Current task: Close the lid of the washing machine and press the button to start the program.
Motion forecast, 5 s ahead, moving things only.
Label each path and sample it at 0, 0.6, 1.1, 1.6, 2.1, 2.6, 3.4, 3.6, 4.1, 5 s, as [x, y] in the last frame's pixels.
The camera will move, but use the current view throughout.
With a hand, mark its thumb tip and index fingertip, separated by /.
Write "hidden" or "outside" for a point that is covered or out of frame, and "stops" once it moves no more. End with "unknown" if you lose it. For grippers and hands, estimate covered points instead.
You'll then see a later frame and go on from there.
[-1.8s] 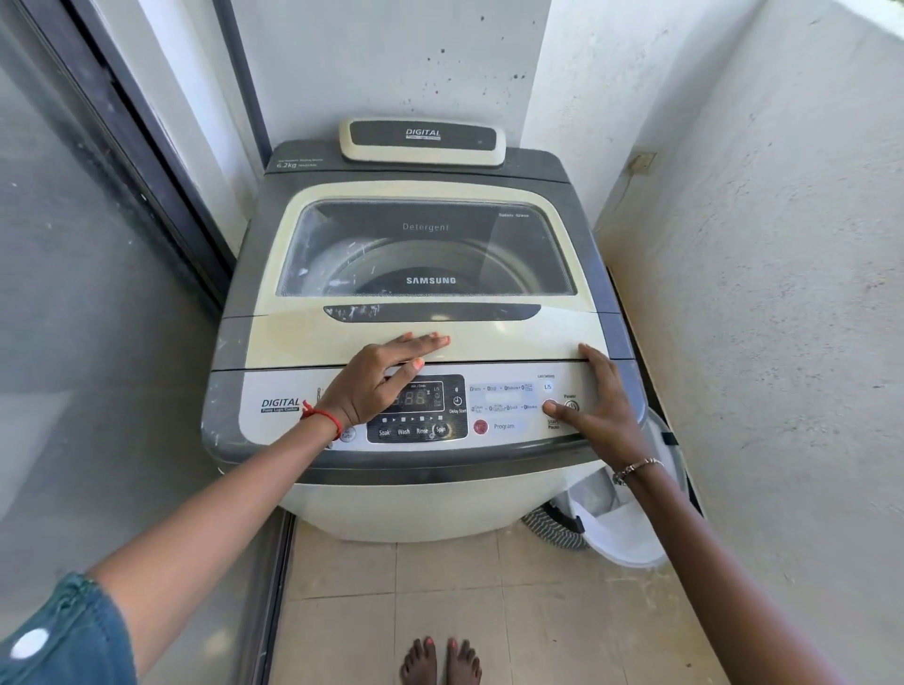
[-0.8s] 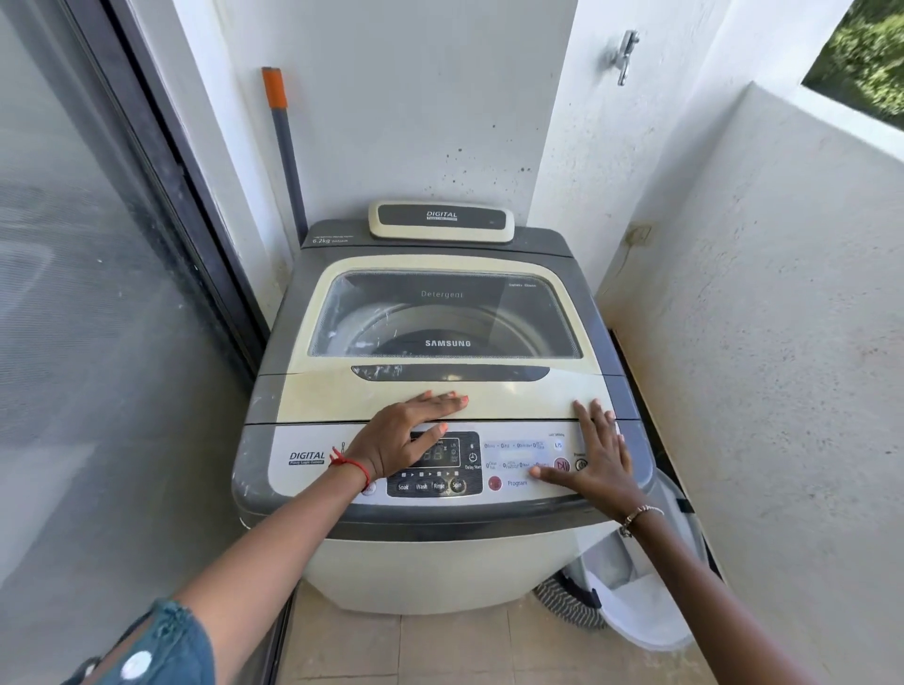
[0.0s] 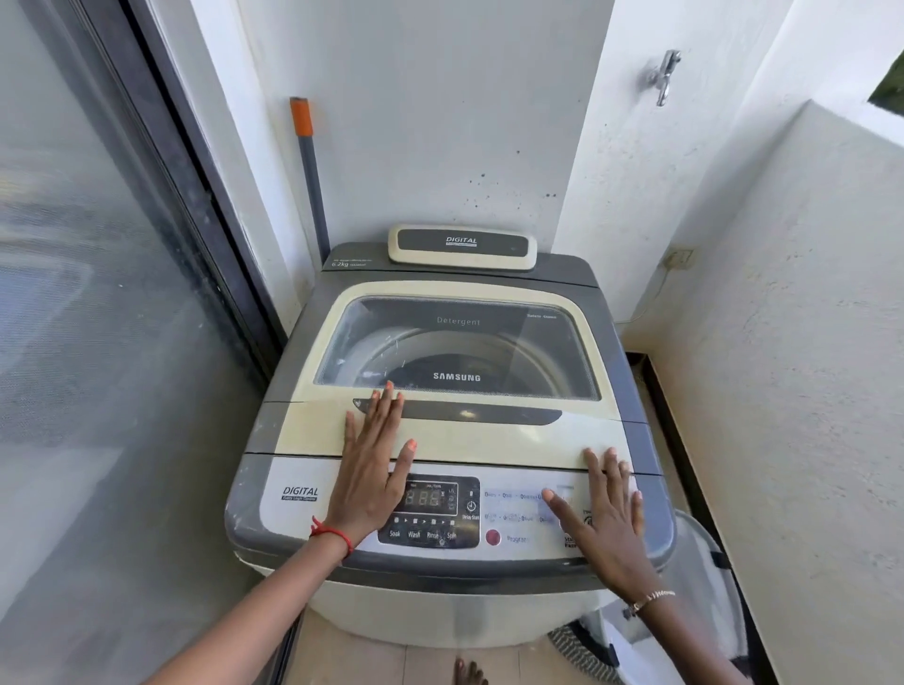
left hand: [412, 440]/[401, 391] [366, 412]/[349, 373] [373, 419]/[349, 380] [378, 422]/[351, 381] [383, 422]/[352, 380] stops
right hand: [552, 507]/[591, 441] [546, 430]/[570, 384] stops

